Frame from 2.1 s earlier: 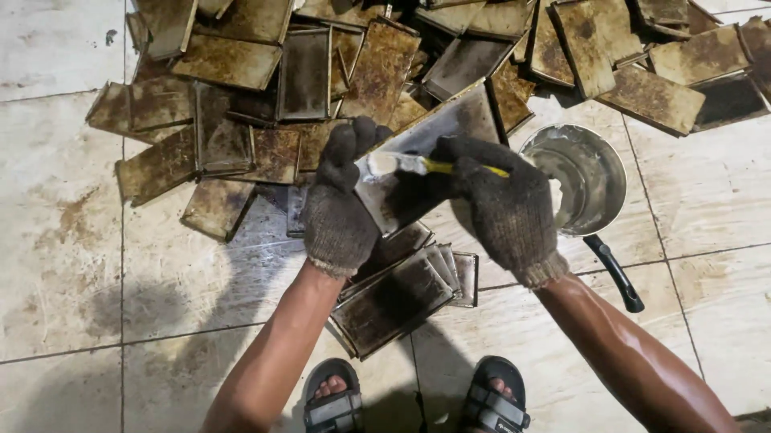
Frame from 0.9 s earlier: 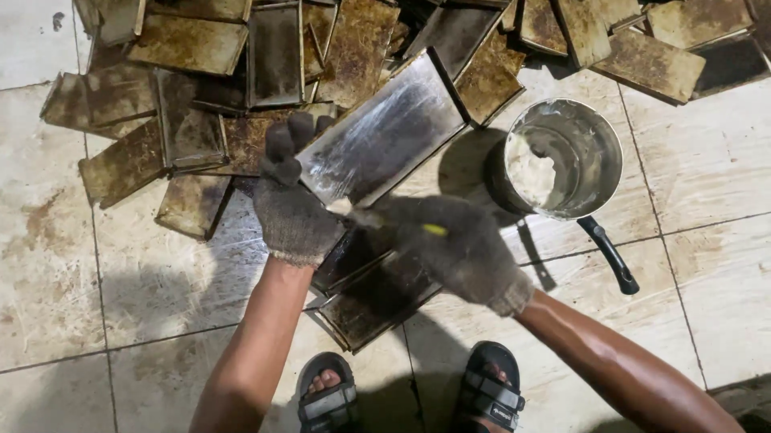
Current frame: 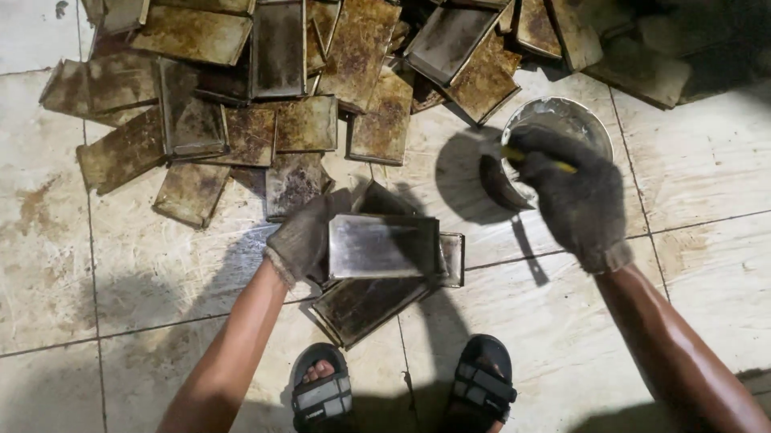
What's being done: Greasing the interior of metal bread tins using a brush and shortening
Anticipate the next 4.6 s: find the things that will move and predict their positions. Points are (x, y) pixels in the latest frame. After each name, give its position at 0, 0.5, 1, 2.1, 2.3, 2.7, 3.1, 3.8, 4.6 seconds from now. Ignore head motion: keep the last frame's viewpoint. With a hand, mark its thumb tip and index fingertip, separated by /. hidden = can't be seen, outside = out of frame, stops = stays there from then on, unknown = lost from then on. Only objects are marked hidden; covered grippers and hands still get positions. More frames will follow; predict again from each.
yellow-handled brush: (518, 155) (547, 162) (535, 154) (387, 173) (381, 245) (448, 135) (403, 223) (386, 260) (509, 181)
rectangular metal bread tin: (383, 247) (400, 349) stops
rectangular metal bread tin: (381, 117) (381, 117) (382, 87) (374, 143) (372, 144) (379, 163) (371, 149) (352, 149) (343, 308)
left hand: (336, 192)/(355, 190) (412, 170)/(378, 114) (374, 121)/(365, 96) (355, 191)/(360, 182) (338, 190)/(346, 183) (346, 206)/(354, 173) (328, 197)/(335, 178) (325, 193)/(329, 192) (385, 214)/(364, 191)
right hand: (513, 164)/(512, 141) (545, 170)/(544, 159) (528, 162)/(522, 145) (384, 216)/(376, 187) (400, 262)/(374, 234) (417, 154)/(411, 137) (420, 231)/(410, 230) (391, 284)/(369, 255) (525, 188)/(511, 186)

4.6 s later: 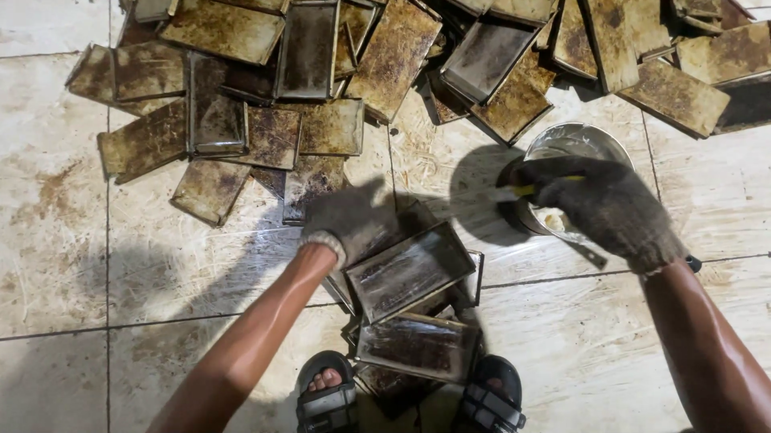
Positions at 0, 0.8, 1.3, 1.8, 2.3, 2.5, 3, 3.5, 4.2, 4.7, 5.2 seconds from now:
yellow-handled brush: (525, 189) (575, 156) (515, 210) (438, 280) (434, 215) (420, 286) (437, 187) (449, 218) (485, 264) (567, 183) (573, 173)
rectangular metal bread tin: (326, 126) (361, 97) (418, 204) (411, 196) (408, 209) (393, 194) (400, 217) (393, 213) (385, 234) (337, 282) (337, 282)
rectangular metal bread tin: (313, 186) (313, 186) (313, 186) (313, 186) (313, 186) (313, 186) (313, 186) (313, 186) (313, 186) (313, 186) (285, 163)
left hand: (401, 213)/(380, 190) (360, 132)/(356, 87) (369, 155)/(383, 134) (378, 114)/(373, 140) (375, 126)/(382, 148) (366, 119)/(376, 141) (385, 150)/(394, 166) (366, 151)/(373, 152) (410, 192)/(397, 179) (341, 177)/(304, 128) (307, 152)/(292, 116)
right hand: (540, 197)/(527, 194) (579, 164)/(566, 150) (431, 206)/(408, 192) (445, 310)/(430, 276) (433, 247)/(426, 222) (437, 304)/(419, 272) (441, 230)/(441, 219) (454, 249)/(440, 226) (499, 289)/(480, 262) (569, 185)/(567, 169) (583, 187)/(570, 183)

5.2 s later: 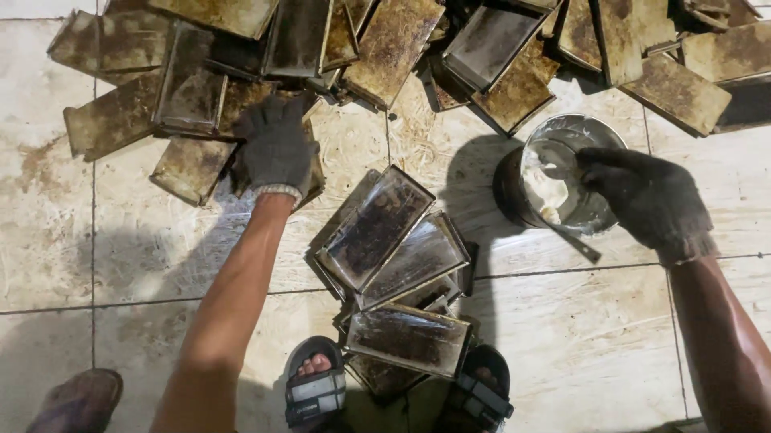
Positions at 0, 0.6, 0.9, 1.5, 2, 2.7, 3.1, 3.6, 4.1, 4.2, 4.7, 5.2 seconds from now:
yellow-handled brush: (581, 172) (443, 165) (406, 206) (460, 161) (406, 273) (417, 260) (527, 204) (552, 188) (552, 133) (528, 131) (448, 131) (456, 189)
rectangular metal bread tin: (283, 150) (405, 186) (388, 184) (395, 214) (385, 185) (387, 172) (407, 225) (431, 184) stops
rectangular metal bread tin: (241, 106) (241, 106) (241, 106) (241, 106) (241, 106) (241, 106) (241, 106) (241, 106) (273, 121) (312, 113) (413, 138) (424, 129)
left hand: (307, 140)/(291, 101) (369, 134)/(380, 139) (368, 136)/(380, 144) (376, 149)/(389, 160) (368, 148)/(381, 156) (373, 142)/(373, 133) (401, 187)/(394, 185) (284, 131)/(220, 92) (279, 141)/(272, 119) (290, 153)/(292, 145) (333, 182)/(353, 122) (341, 172)/(355, 139)
right hand: (590, 188)/(577, 182) (442, 196)/(424, 150) (414, 244)/(387, 215) (462, 188)/(453, 159) (417, 302)/(400, 259) (414, 286)/(406, 266) (527, 225)/(518, 197) (545, 193)/(542, 181) (551, 147)/(554, 136) (522, 148)/(533, 136) (479, 133)/(472, 105) (441, 205)/(433, 174)

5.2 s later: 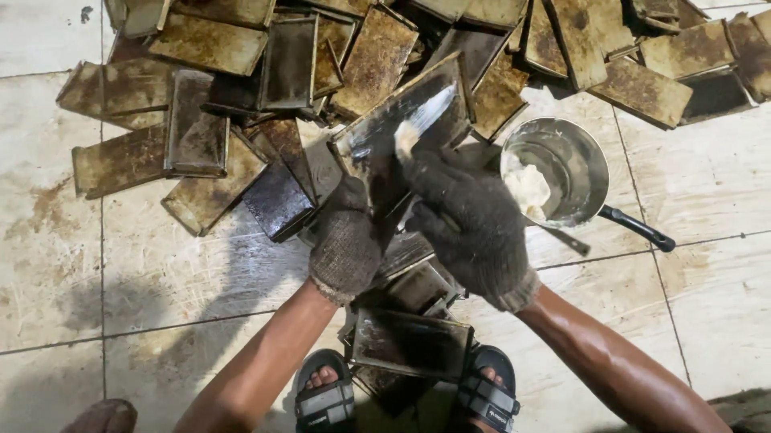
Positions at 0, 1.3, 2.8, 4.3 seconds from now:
yellow-handled brush: (426, 180) (468, 139) (530, 186) (545, 133)
rectangular metal bread tin: (404, 135) (392, 122) (339, 200) (339, 200)
rectangular metal bread tin: (198, 124) (198, 124) (198, 124) (148, 119)
left hand: (332, 183)/(343, 151) (364, 213)/(369, 192) (283, 165)/(207, 147) (190, 159)/(154, 140)
right hand: (415, 196)/(405, 169) (477, 152)/(477, 125) (524, 191)/(522, 180) (553, 133)/(551, 115)

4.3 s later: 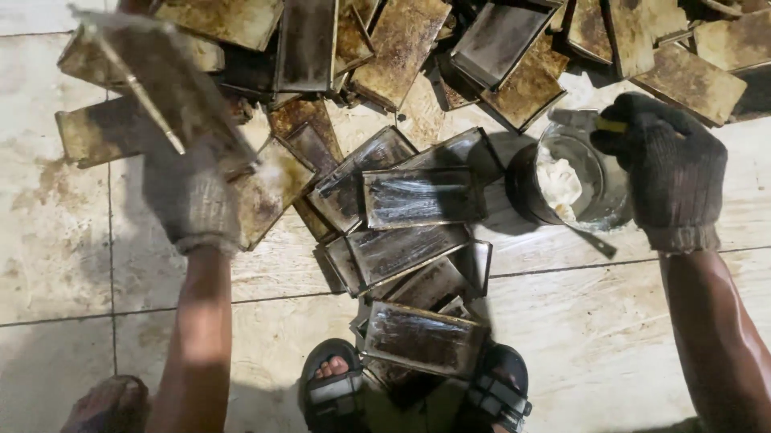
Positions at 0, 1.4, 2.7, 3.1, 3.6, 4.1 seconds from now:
yellow-handled brush: (605, 124) (522, 132) (542, 149) (458, 270) (592, 168) (584, 163)
rectangular metal bread tin: (169, 90) (442, 162) (430, 161) (438, 185) (433, 214) (433, 214)
rectangular metal bread tin: (265, 192) (265, 192) (265, 192) (265, 192) (265, 192) (261, 161)
left hand: (210, 135)/(171, 112) (378, 218)/(386, 211) (369, 199)/(381, 164) (421, 206)/(423, 198) (323, 198)/(304, 162) (268, 206)/(247, 166)
right hand: (616, 125)/(614, 104) (501, 165)/(491, 137) (514, 168)/(507, 128) (468, 277)/(459, 258) (588, 171)/(586, 160) (584, 171)/(569, 164)

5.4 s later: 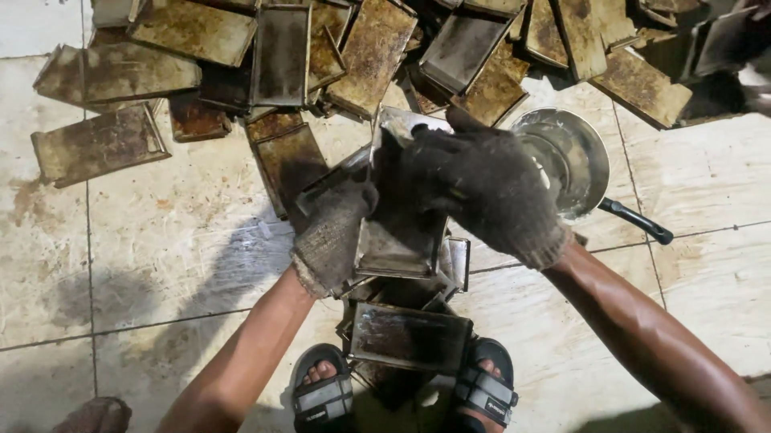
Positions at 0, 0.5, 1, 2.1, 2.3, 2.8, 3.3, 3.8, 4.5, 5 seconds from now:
yellow-handled brush: (431, 166) (434, 229) (421, 245) (471, 137) (444, 182) (430, 264) (462, 279) (471, 220) (441, 214) (561, 249)
rectangular metal bread tin: (405, 192) (414, 185) (397, 176) (389, 186) (385, 183) (379, 214) (396, 219) stops
left hand: (332, 171)/(334, 172) (332, 168)/(334, 167) (336, 181)/(339, 180) (349, 185)/(354, 184) (348, 187)/(354, 187) (369, 210)/(367, 205) (361, 234)/(347, 184) (351, 237)/(342, 189) (370, 259)/(378, 211) (464, 249)/(474, 209)
right hand: (414, 179)/(405, 159) (439, 253)/(421, 227) (423, 265)/(407, 236) (454, 158)/(440, 147) (432, 203)/(427, 188) (440, 297)/(432, 265) (460, 267)/(446, 258) (470, 251)/(473, 211) (414, 248)/(433, 216) (530, 262)/(554, 247)

